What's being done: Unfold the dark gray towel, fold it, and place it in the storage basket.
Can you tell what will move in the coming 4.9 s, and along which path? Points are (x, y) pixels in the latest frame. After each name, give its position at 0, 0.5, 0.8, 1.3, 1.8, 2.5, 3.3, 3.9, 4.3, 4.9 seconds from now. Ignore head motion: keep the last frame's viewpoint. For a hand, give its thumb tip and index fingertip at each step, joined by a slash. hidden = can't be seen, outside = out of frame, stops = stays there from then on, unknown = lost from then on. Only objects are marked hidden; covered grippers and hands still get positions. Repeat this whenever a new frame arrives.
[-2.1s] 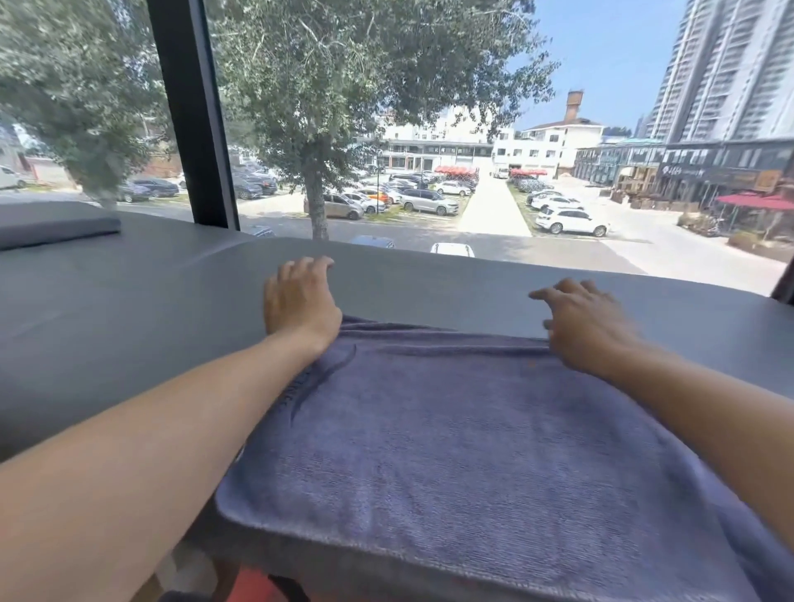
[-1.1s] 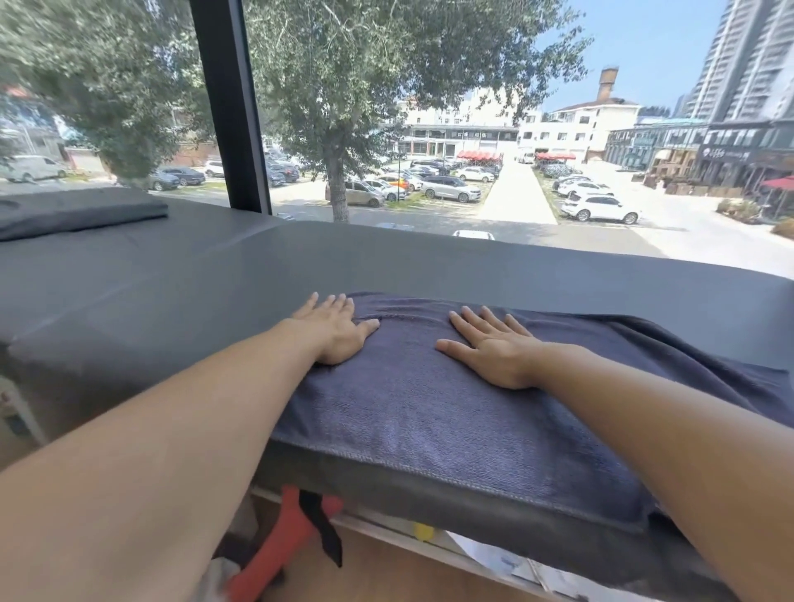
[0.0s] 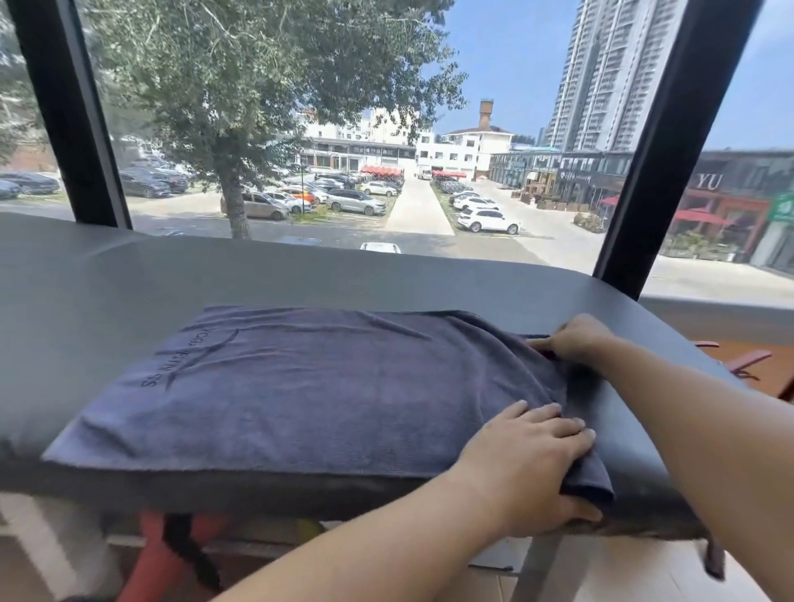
dark gray-purple towel: (347, 385) (334, 388) (363, 394) (435, 411) (360, 417) (330, 422) (321, 429) (330, 429) (354, 432) (343, 428)
left hand: (594, 510)/(590, 434) (558, 418)/(526, 421) (679, 432)/(630, 461) (667, 365)/(622, 472) (232, 383)/(162, 474) (190, 448)/(182, 478) (133, 446)/(130, 476) (146, 452)/(165, 485) (160, 471)/(149, 493) (154, 296)/(138, 319)
right hand: (520, 347)/(556, 357) (535, 336)/(547, 343) (572, 310)/(584, 323) (571, 232)/(571, 236) (295, 235)/(302, 243) (274, 321)/(282, 321) (267, 310)/(282, 319) (263, 328)/(284, 328) (322, 333)/(325, 332) (504, 332)/(511, 307)

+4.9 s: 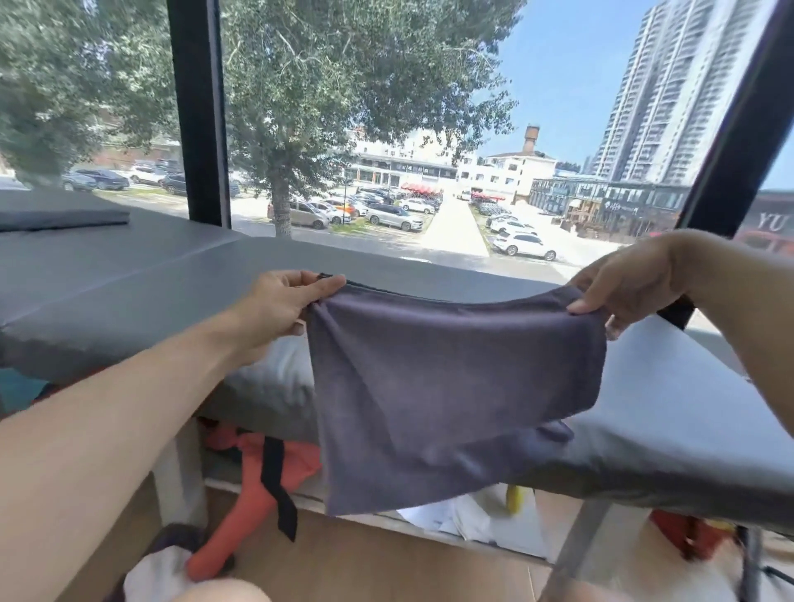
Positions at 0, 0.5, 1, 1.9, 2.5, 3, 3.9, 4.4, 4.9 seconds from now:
dark gray-purple towel: (453, 385) (466, 395) (462, 391) (471, 359) (464, 361) (470, 366) (481, 358) (482, 360) (466, 335)
left hand: (346, 277)/(329, 292) (409, 280)/(383, 278) (393, 279)/(385, 286) (397, 326)/(398, 319) (399, 361)/(383, 331) (405, 318)/(407, 300) (450, 379)/(448, 346) (409, 376)/(434, 355) (392, 280)/(376, 291)
right hand: (587, 322)/(586, 309) (554, 308)/(551, 317) (535, 312)/(539, 317) (554, 339)/(556, 323) (556, 380)/(557, 362) (529, 322)/(529, 318) (542, 339)/(571, 362) (546, 356)/(592, 382) (533, 280)/(531, 287)

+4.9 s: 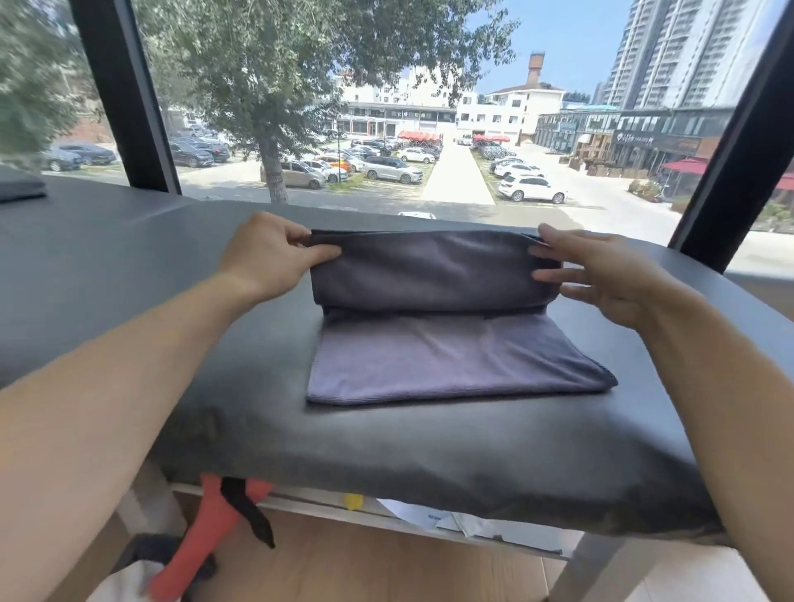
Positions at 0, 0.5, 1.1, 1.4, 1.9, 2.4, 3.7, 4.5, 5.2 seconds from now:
dark gray-purple towel: (440, 319) (448, 333) (448, 328) (446, 328) (440, 328) (440, 328) (444, 375) (433, 361) (431, 358)
left hand: (338, 247)/(318, 264) (339, 294)/(347, 261) (339, 307)/(348, 261) (349, 300)/(328, 241) (407, 314)/(390, 281) (431, 371)/(423, 315) (313, 316)/(318, 327) (330, 320)/(319, 319) (336, 321)/(316, 319)
right hand: (535, 232)/(533, 240) (528, 244)/(533, 244) (517, 241)/(519, 243) (504, 266)/(513, 257) (465, 304)/(467, 281) (473, 329)/(471, 297) (585, 341)/(570, 347) (521, 315)/(532, 324) (511, 318)/(530, 328)

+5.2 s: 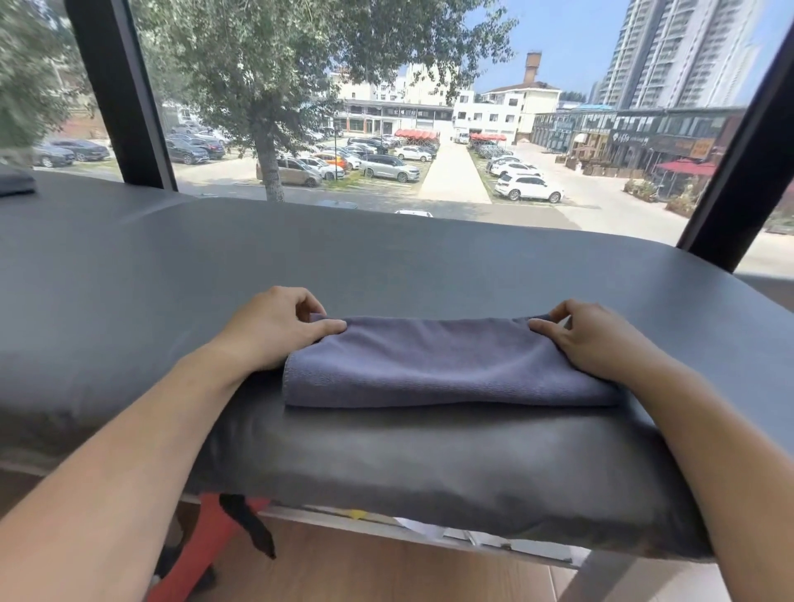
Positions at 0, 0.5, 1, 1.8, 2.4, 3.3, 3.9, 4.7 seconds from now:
dark gray-purple towel: (444, 362) (454, 329) (453, 380) (449, 371) (449, 371) (450, 360) (472, 460) (469, 443)
left hand: (345, 324)/(323, 322) (337, 247)/(319, 236) (338, 314)/(330, 320) (342, 286)/(320, 278) (403, 375)/(379, 317) (346, 311)/(336, 309) (296, 523)/(290, 477) (445, 452)/(457, 356)
right hand: (528, 321)/(547, 331) (590, 268)/(557, 265) (554, 327)/(553, 342) (537, 312)/(540, 300) (492, 359)/(492, 323) (544, 318)/(541, 315) (670, 470)/(657, 455) (653, 429)/(664, 438)

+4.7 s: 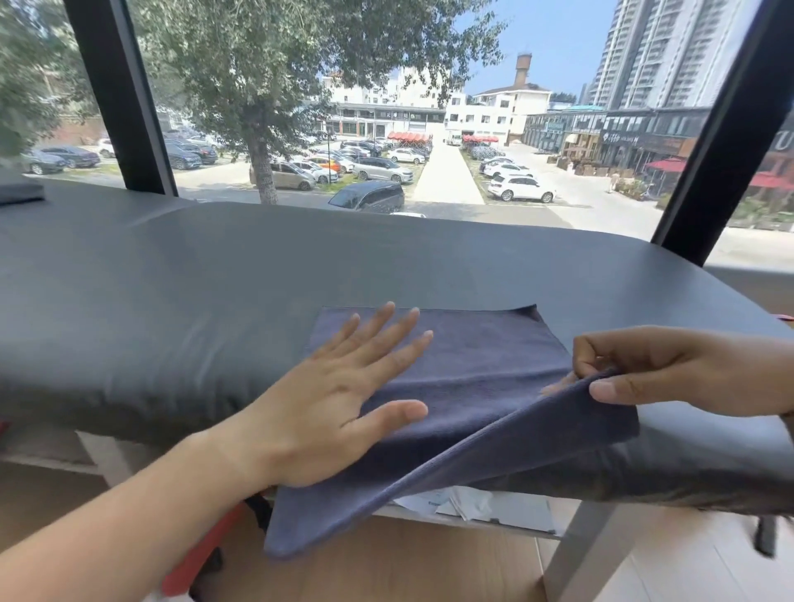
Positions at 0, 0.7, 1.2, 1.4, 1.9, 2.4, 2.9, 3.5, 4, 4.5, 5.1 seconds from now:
dark gray-purple towel: (447, 403) (439, 409) (453, 393) (452, 389) (438, 334) (440, 347) (442, 335) (440, 358) (452, 359) (451, 358) (440, 357)
left hand: (425, 406)/(437, 332) (575, 411)/(594, 366) (372, 537)/(381, 426) (320, 481)/(319, 464) (325, 284)/(330, 296) (346, 315)/(326, 311) (343, 319)/(345, 305) (264, 410)/(293, 399) (444, 357)/(449, 322) (473, 398)/(470, 324) (474, 388)/(496, 335)
right hand: (588, 380)/(602, 391) (603, 446)/(602, 434) (599, 328)/(581, 338) (597, 312)/(586, 326) (528, 273)/(530, 288) (511, 303)/(527, 307) (534, 285)/(542, 276) (602, 412)/(580, 385) (529, 376)/(520, 353) (560, 365)/(542, 361) (558, 381)/(545, 369)

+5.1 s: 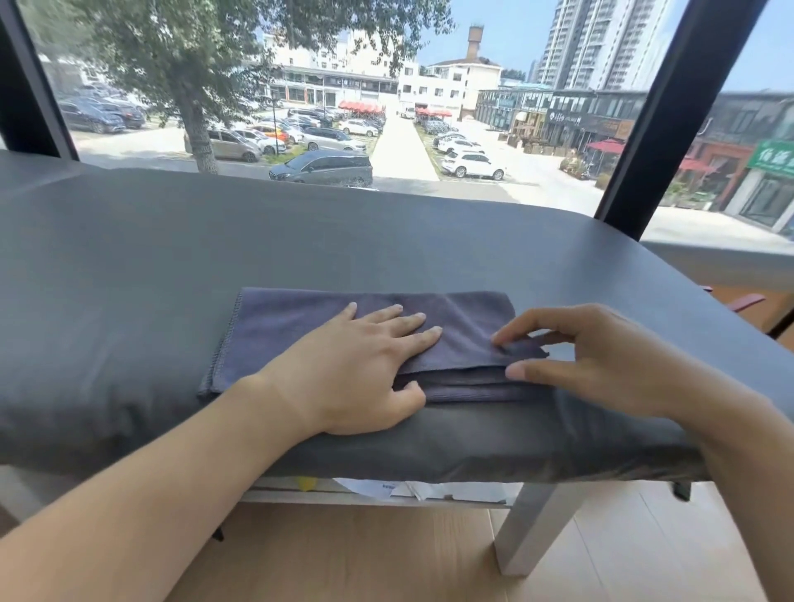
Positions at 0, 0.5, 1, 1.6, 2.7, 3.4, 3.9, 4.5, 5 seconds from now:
left hand: (423, 376)/(445, 317) (403, 344)/(433, 312) (409, 401)/(437, 349) (366, 371)/(336, 297) (444, 401)/(423, 306) (444, 381)/(422, 303) (455, 379)/(474, 336) (473, 390)/(494, 356) (364, 325)/(347, 290)
right hand: (510, 365)/(497, 353) (522, 376)/(482, 352) (517, 384)/(502, 382) (407, 345)/(411, 299) (489, 307)/(513, 315) (486, 292)/(510, 300) (521, 366)/(502, 357) (523, 372)/(520, 374) (390, 315)/(386, 289)

